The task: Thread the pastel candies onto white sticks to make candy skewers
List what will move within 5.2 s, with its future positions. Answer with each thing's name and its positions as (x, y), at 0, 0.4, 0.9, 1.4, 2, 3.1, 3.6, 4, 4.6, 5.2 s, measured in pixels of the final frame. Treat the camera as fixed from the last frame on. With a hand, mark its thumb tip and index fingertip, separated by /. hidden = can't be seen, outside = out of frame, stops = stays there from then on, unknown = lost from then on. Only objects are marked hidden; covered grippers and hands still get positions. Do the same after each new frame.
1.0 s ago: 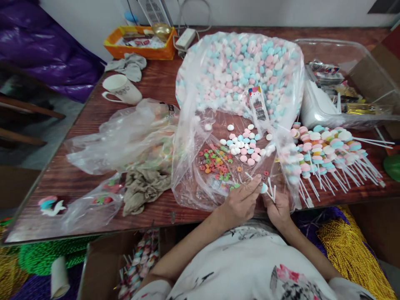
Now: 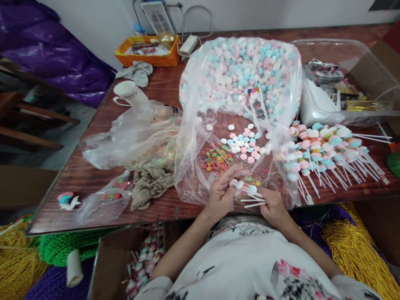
pastel candy skewer: (250, 190) (250, 189) (254, 188) (268, 182) (284, 175) (282, 175) (280, 175) (280, 177) (253, 185) (249, 184)
bunch of white sticks: (254, 203) (252, 202) (259, 201) (261, 199) (301, 186) (298, 187) (296, 186) (295, 188) (259, 199) (266, 194)
pink candy: (234, 183) (238, 185) hidden hidden (284, 168) (281, 169) (279, 169) (279, 170) (250, 181) (245, 182)
left hand: (237, 184)/(238, 166) (235, 190)/(247, 174) (252, 193)/(253, 173) (264, 195)/(272, 177) (228, 184)/(236, 178) (265, 179)/(272, 178) (260, 187)/(265, 187) (259, 181)/(264, 180) (239, 175)/(238, 170) (237, 179)/(235, 176)
right hand: (263, 201)/(252, 197) (263, 202)/(251, 196) (264, 202)/(252, 194) (264, 200)/(255, 199) (281, 183)/(278, 192) (280, 185)/(279, 196) (278, 186)/(278, 198) (277, 188)/(277, 199) (268, 199)/(256, 191) (259, 195)/(256, 202)

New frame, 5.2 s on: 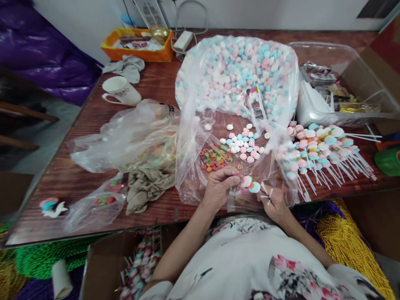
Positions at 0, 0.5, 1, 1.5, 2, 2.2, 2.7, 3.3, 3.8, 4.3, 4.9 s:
pastel candy skewer: (251, 184) (253, 181) (254, 182) (260, 180) (263, 176) (262, 176) (261, 178) (260, 177) (258, 177) (258, 177) (255, 177)
bunch of white sticks: (267, 193) (268, 191) (267, 192) (272, 189) (280, 185) (279, 185) (277, 185) (275, 185) (273, 185) (272, 185) (269, 186)
white candy: hidden hidden hidden hidden hidden hidden hidden (243, 149) (243, 150) (244, 160) (239, 166)
pink candy: (246, 182) (250, 178) (250, 179) (257, 176) (261, 172) (260, 173) (259, 173) (258, 174) (256, 174) stops
left hand: (240, 180)/(237, 177) (241, 176)/(243, 177) (242, 179)/(242, 175) (251, 178)/(253, 171) (233, 154)/(238, 147) (235, 152)/(236, 145) (238, 151)/(239, 147) (243, 148)/(240, 153) (239, 155)/(244, 154) (237, 163)/(246, 162) (240, 167)/(240, 161)
right hand: (260, 194)/(257, 201) (262, 192)/(260, 201) (263, 192)/(256, 196) (265, 191)/(263, 200) (268, 187)/(267, 198) (267, 187)/(267, 199) (266, 188)/(266, 199) (266, 189)/(266, 200) (265, 189)/(265, 199) (265, 190)/(264, 199) (262, 191)/(264, 200)

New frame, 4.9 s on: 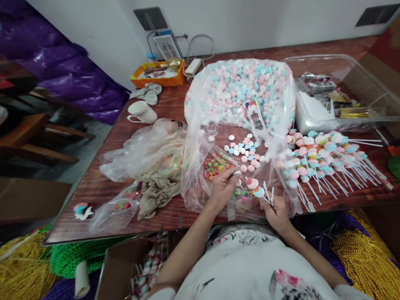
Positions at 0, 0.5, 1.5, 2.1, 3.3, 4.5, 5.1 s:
bunch of white sticks: (269, 195) (264, 198) (272, 196) (274, 195) (261, 198) (264, 194) (250, 203)
white candy: (238, 174) (241, 179) (238, 182) hidden (234, 180) (244, 174) (243, 178)
left hand: (239, 176)/(240, 170) (240, 183)/(242, 175) (235, 183)/(241, 180) (241, 184)/(244, 178) (235, 185)/(231, 175) (237, 182)/(240, 172) (241, 185)/(244, 177)
right hand: (262, 200)/(263, 209) (262, 202)/(257, 206) (262, 197)/(263, 208) (265, 198)/(267, 209) (261, 202)/(259, 210) (261, 197)/(259, 205) (261, 205)/(251, 201)

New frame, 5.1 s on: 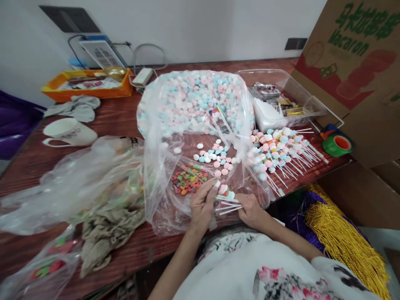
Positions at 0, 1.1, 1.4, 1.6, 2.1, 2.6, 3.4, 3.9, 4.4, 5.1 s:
pastel candy skewer: (224, 191) (218, 183) (257, 163) (256, 171) (256, 171) (256, 171) hidden hidden hidden hidden
bunch of white sticks: (229, 208) (238, 210) (273, 177) (289, 170) (243, 189) (248, 187) (244, 191) (243, 194) stops
light blue candy: hidden hidden hidden hidden hidden hidden hidden (195, 160) (212, 174) (213, 191)
white candy: (217, 184) (205, 177) hidden hidden hidden hidden hidden hidden hidden hidden
pink candy: (223, 190) (218, 183) hidden hidden hidden hidden hidden hidden hidden hidden
left hand: (216, 191)/(218, 183) (205, 186)/(216, 186) (211, 187)/(211, 185) (215, 193)/(215, 190) (228, 195)/(230, 186) (228, 188)/(229, 191) (201, 162)/(201, 165) (195, 161)/(192, 164) (214, 177)/(214, 170) (218, 195)/(212, 189)
right hand: (240, 206)/(229, 205) (244, 202)/(234, 196) (273, 170)/(268, 165) (282, 172)/(279, 165) (234, 195)/(233, 204) (236, 194)/(239, 206) (240, 196)/(243, 206) (240, 199)/(242, 208) (240, 199)/(241, 207) (239, 200)/(239, 208)

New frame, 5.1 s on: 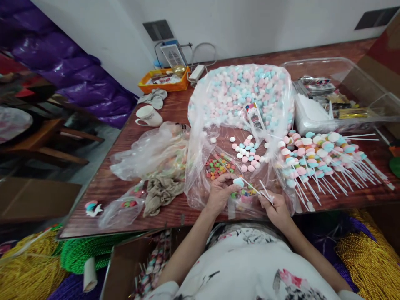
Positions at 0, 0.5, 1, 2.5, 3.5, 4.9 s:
bunch of white sticks: (267, 194) (271, 195) (267, 196) (259, 208) stops
light blue candy: (238, 182) (256, 194) (252, 193) (234, 179) stops
left hand: (242, 187)/(237, 180) (261, 203)/(258, 194) (255, 196)/(253, 193) (234, 184)/(231, 178) (235, 185)/(232, 178) (236, 186)/(234, 180)
right hand: (261, 198)/(259, 205) (261, 198)/(259, 204) (260, 199)/(255, 203) (260, 203)/(250, 198) stops

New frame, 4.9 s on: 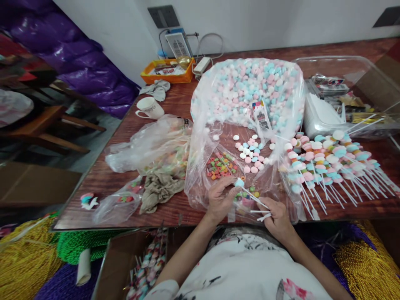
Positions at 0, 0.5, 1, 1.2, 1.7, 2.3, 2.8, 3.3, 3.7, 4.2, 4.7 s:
left hand: (238, 189)/(237, 181) (240, 189)/(239, 183) (242, 189)/(242, 184) (241, 190)/(241, 184) (235, 188)/(233, 180) (233, 188)/(230, 180) (233, 187)/(229, 178) (237, 191)/(237, 184) (234, 187)/(229, 178) (234, 187)/(230, 179) (238, 190)/(235, 179)

